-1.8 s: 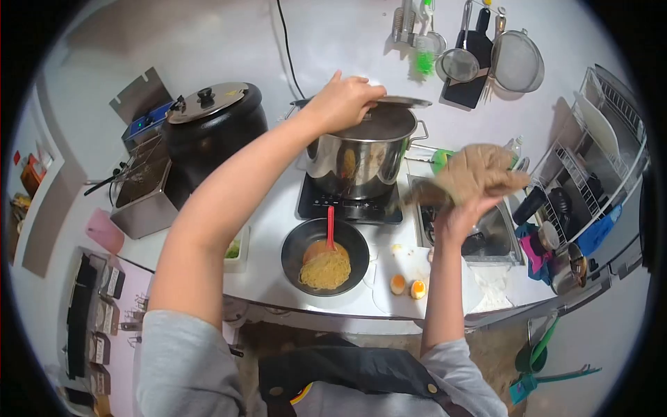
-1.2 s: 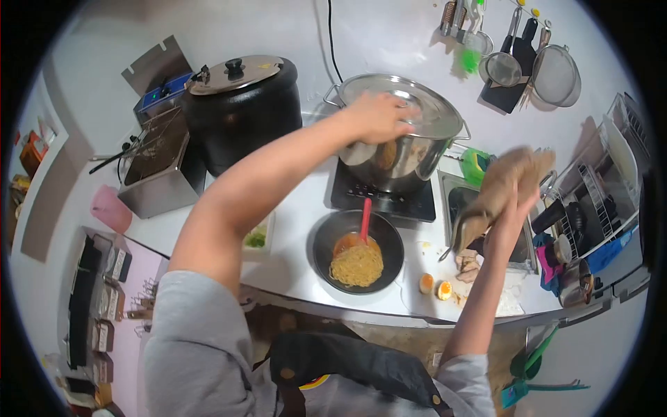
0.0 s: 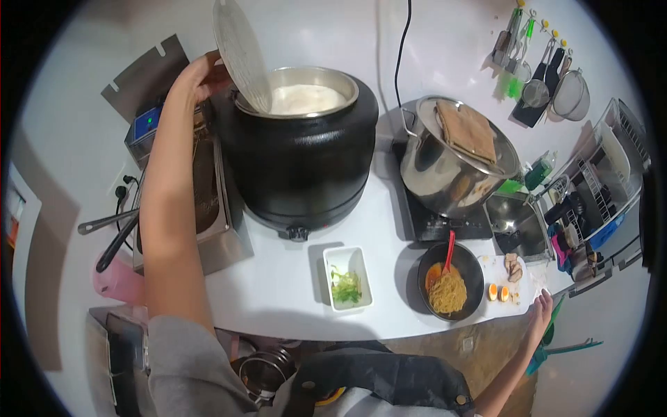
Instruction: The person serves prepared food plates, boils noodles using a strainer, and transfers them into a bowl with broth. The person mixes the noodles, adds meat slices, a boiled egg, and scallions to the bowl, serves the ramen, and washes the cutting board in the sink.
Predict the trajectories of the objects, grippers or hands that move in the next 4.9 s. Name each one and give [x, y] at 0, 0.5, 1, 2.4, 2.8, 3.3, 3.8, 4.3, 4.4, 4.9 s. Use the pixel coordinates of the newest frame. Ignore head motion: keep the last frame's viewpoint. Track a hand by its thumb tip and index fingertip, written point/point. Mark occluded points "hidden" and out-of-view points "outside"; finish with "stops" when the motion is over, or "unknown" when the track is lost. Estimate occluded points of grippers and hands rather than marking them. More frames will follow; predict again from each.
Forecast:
hinged metal soup kettle lid: [242, 54] hidden hidden [348, 39] stops
long steel soup ladle: hidden hidden outside [348, 416] [401, 85] [315, 76] [316, 98] [328, 89] [318, 85] [303, 71]
left hand: [225, 50]/[235, 51] [248, 337]/[262, 318] outside unknown
right hand: [539, 298]/[544, 289] [502, 301]/[504, 288] [469, 342]/[468, 333] [492, 302]/[494, 292] [496, 297]/[499, 287] [500, 300]/[503, 292] [497, 296]/[500, 289] [479, 290]/[466, 288] [472, 293]/[465, 288] [471, 307]/[464, 293]

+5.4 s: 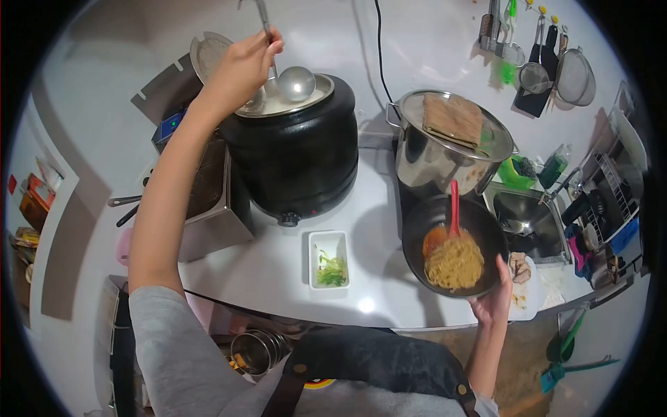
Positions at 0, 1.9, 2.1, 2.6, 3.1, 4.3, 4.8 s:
long steel soup ladle: [279, 77] hidden [291, 43] [295, 13] [265, 61] [277, 82] [304, 117]
black ramen bowl: [454, 246] hidden [323, 73] [339, 70] [362, 71] [372, 87] [396, 154]
red soup spoon: [454, 208] hidden hidden [342, 51] [364, 48] [373, 63] [387, 112]
bunch of yellow noodles: [454, 262] hidden [332, 72] [349, 72] [367, 75] [378, 91] [405, 164]

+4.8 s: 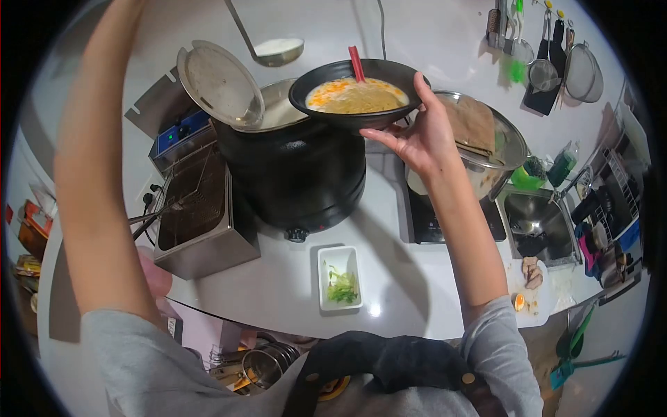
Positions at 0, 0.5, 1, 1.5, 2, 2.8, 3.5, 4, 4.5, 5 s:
long steel soup ladle: [309, 136] [360, 211] [418, 303] [397, 307] [409, 284] outside [257, 403] [268, 408] stops
black ramen bowl: [412, 172] [431, 247] [440, 303] [419, 310] [422, 300] stops
red soup spoon: [398, 122] [413, 186] [422, 245] [418, 260] [416, 259] stops
bunch of yellow noodles: [422, 185] [442, 262] [450, 317] [422, 324] [420, 314] stops

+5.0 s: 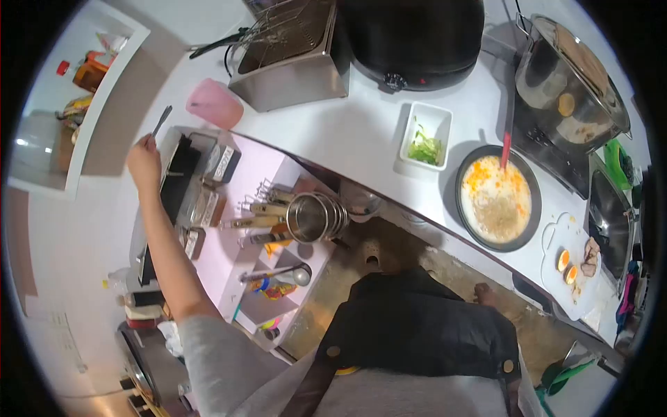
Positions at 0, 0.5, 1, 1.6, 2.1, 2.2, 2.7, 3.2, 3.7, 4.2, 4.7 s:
red soup spoon: [505, 151] [505, 151] [508, 152] [557, 185] [560, 216] [559, 218] [553, 219] [599, 223] [559, 222] [551, 210] [546, 229]
small metal tongs: [160, 123] [165, 109] [169, 99] [355, 224] [481, 207] [484, 211] [494, 201] [538, 172] [508, 193] [489, 166] [486, 208]
bunch of yellow noodles: [497, 214] [497, 214] [497, 214] [497, 214] [497, 214] [497, 214] [508, 215] [536, 207] [510, 212] [504, 203] [501, 213]
left hand: [151, 141]/[149, 137] [203, 103]/[203, 104] [157, 104]/[160, 100] [342, 245]/[337, 235] [478, 205]/[467, 200] [481, 209]/[471, 204] [489, 201]/[488, 195] [530, 171]/[528, 160] [501, 187]/[499, 179] [482, 158]/[472, 157] [477, 205]/[472, 201]
right hand: [476, 287]/[475, 286] [483, 315]/[474, 315] [504, 143]/[510, 148] [555, 180]/[558, 182] [555, 210]/[559, 216] [555, 213]/[557, 218] [560, 206]/[558, 214] [622, 201]/[614, 205] [572, 203]/[572, 204] [554, 200]/[557, 204] [542, 223]/[545, 228]

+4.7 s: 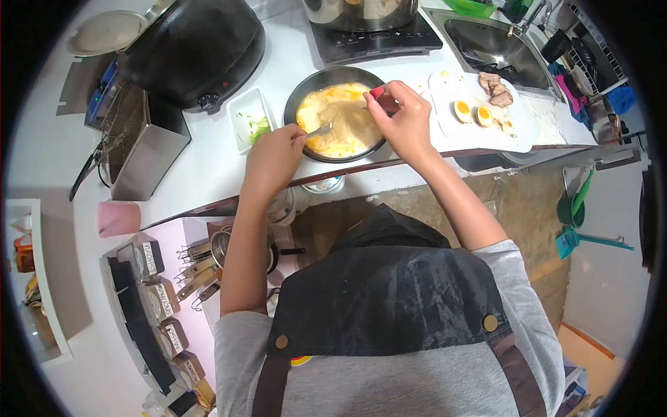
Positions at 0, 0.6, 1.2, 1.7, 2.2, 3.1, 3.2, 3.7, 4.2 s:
red soup spoon: [377, 97] [370, 114] [368, 79] [381, 93] [378, 93] [372, 35] [370, 56] [363, 89] [376, 92]
small metal tongs: [316, 132] [317, 133] [306, 106] [316, 140] [314, 128] [280, 73] [292, 97] [326, 105] [316, 75]
bunch of yellow noodles: [345, 123] [342, 119] [342, 108] [345, 127] [350, 117] [339, 74] [341, 98] [341, 121] [338, 110]
left hand: [302, 137]/[301, 138] [304, 145]/[304, 133] [296, 113]/[293, 110] [307, 142]/[306, 141] [309, 130]/[311, 123] [269, 78]/[271, 71] [281, 99]/[283, 93] [312, 101]/[305, 101] [308, 61]/[303, 64]
right hand: [369, 97]/[378, 97] [367, 112]/[378, 112] [365, 78]/[376, 80] [372, 92]/[385, 97] [377, 79]/[385, 83] outside [367, 24]/[379, 28] [360, 86]/[372, 88] [377, 86]/[388, 86]

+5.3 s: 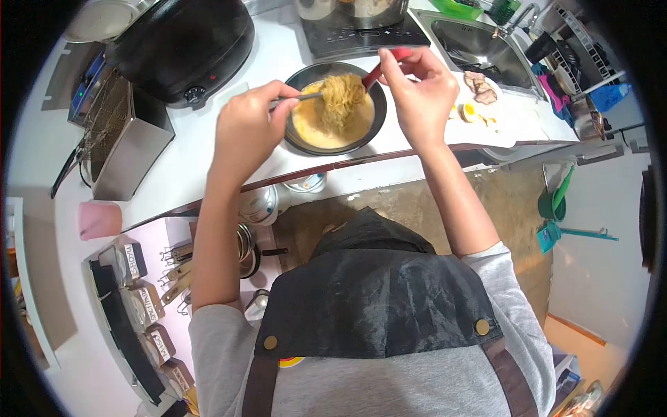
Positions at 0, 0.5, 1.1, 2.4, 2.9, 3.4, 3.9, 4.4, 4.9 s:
red soup spoon: [381, 68] [388, 28] [365, 94] [294, 114] [64, 246] hidden hidden hidden hidden
small metal tongs: [301, 98] [286, 58] [315, 109] [228, 179] [193, 307] [184, 240] [448, 75] [464, 73] [458, 77]
bunch of yellow noodles: [342, 100] [341, 68] [336, 118] [324, 108] stops
left hand: [295, 100]/[291, 95] [276, 63]/[274, 57] [303, 107]/[297, 106] [253, 202]/[245, 188] [202, 321]/[197, 315] [191, 270]/[192, 260] [432, 71]/[428, 73] [457, 69]/[452, 71] [452, 77]/[445, 75]
right hand: [384, 53]/[389, 61] outside/[410, 1] [357, 94]/[367, 95] [319, 126]/[318, 119] [63, 246]/[57, 243] [196, 213]/[179, 203] [516, 153]/[517, 145] [538, 130]/[540, 124] [523, 115]/[523, 108]

